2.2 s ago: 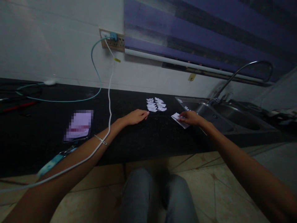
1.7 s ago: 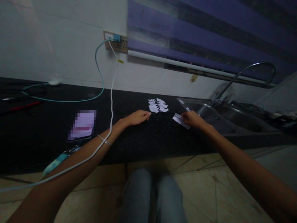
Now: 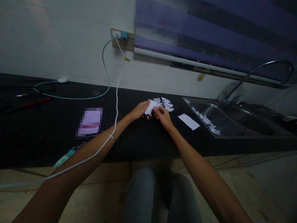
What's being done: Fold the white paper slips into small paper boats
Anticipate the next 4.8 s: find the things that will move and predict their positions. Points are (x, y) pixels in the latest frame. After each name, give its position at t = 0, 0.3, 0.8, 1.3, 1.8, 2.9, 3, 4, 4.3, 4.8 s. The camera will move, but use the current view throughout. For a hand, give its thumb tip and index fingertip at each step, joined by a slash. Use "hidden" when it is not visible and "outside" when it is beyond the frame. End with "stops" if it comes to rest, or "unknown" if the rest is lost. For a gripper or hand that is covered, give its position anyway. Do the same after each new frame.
left hand: (152, 100)/(153, 109) (154, 104)/(153, 110) (155, 106)/(154, 110) (155, 106)/(149, 116) (154, 107)/(147, 117) (150, 106)/(151, 105) (149, 107)/(151, 103) (155, 108)/(153, 115) stops

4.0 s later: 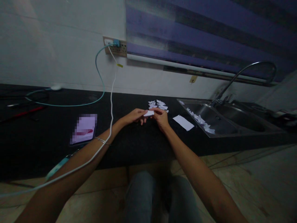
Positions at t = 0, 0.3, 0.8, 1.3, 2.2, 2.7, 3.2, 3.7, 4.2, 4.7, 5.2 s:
left hand: (149, 111)/(148, 118) (149, 111)/(146, 119) (149, 113)/(147, 119) (149, 114)/(147, 121) (145, 113)/(144, 117) (148, 114)/(144, 120) (148, 115)/(146, 121) (147, 113)/(144, 118) (147, 112)/(144, 117) (147, 110)/(144, 113) (146, 108)/(145, 114)
right hand: (151, 111)/(150, 109) (150, 109)/(148, 110) (147, 112)/(147, 114) (148, 112)/(148, 116) (146, 115)/(145, 114) (148, 112)/(148, 115) (150, 111)/(151, 112) (148, 112)/(151, 109) (148, 112)/(149, 112) (149, 111)/(148, 112) (150, 115)/(146, 109)

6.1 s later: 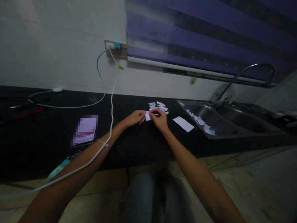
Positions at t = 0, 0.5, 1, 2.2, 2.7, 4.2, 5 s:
right hand: (150, 113)/(150, 113) (149, 113)/(150, 113) (148, 117)/(144, 117) (146, 114)/(148, 119) (147, 113)/(147, 112) (147, 115)/(146, 113) (146, 115)/(148, 115)

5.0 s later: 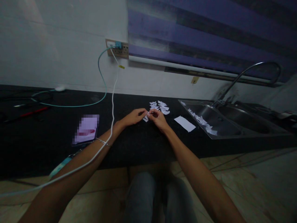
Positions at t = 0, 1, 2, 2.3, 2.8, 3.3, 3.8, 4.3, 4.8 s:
white paper slip: (146, 117) (149, 114) (148, 110) (147, 109) (146, 108) (145, 109) (146, 109) stops
right hand: (147, 114)/(149, 115) (151, 109)/(152, 111) (148, 115)/(147, 107) (147, 116)/(147, 108) (148, 117)/(147, 106) (149, 116)/(146, 108) (150, 116)/(147, 107) (150, 115)/(149, 111) (151, 114)/(151, 115)

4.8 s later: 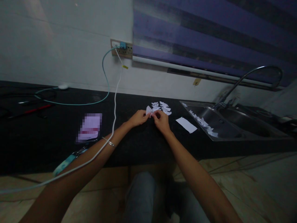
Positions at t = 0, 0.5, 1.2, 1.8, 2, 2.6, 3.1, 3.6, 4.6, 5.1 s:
left hand: (152, 115)/(149, 120) (151, 113)/(149, 118) (150, 111)/(148, 120) (150, 110)/(148, 118) (149, 108)/(149, 115) (148, 105)/(146, 117) (148, 107)/(146, 115) (149, 108)/(149, 115) (150, 107)/(151, 107) (150, 108)/(151, 108)
right hand: (153, 114)/(153, 116) (153, 114)/(150, 110) (152, 113)/(149, 113) (151, 116)/(146, 111) (151, 116)/(145, 110) (149, 118)/(143, 111) (159, 112)/(157, 106) (151, 110)/(147, 120) (153, 109)/(152, 111) (154, 109)/(154, 109)

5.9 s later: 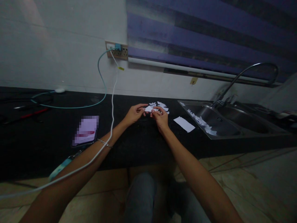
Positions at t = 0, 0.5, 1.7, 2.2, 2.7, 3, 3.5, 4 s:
white paper slip: (149, 109) (148, 109) (144, 113) (143, 115) (144, 112) (145, 109) stops
left hand: (146, 109)/(148, 105) (149, 112)/(149, 112) (145, 107)/(143, 112) (147, 109)/(143, 115) (143, 106)/(145, 110) (147, 115)/(146, 115) stops
right hand: (151, 110)/(153, 108) (152, 110)/(153, 109) (147, 113)/(145, 112) (145, 118)/(143, 118) (148, 116)/(147, 117) (148, 113)/(147, 116) (149, 112)/(149, 113) (148, 112)/(148, 112)

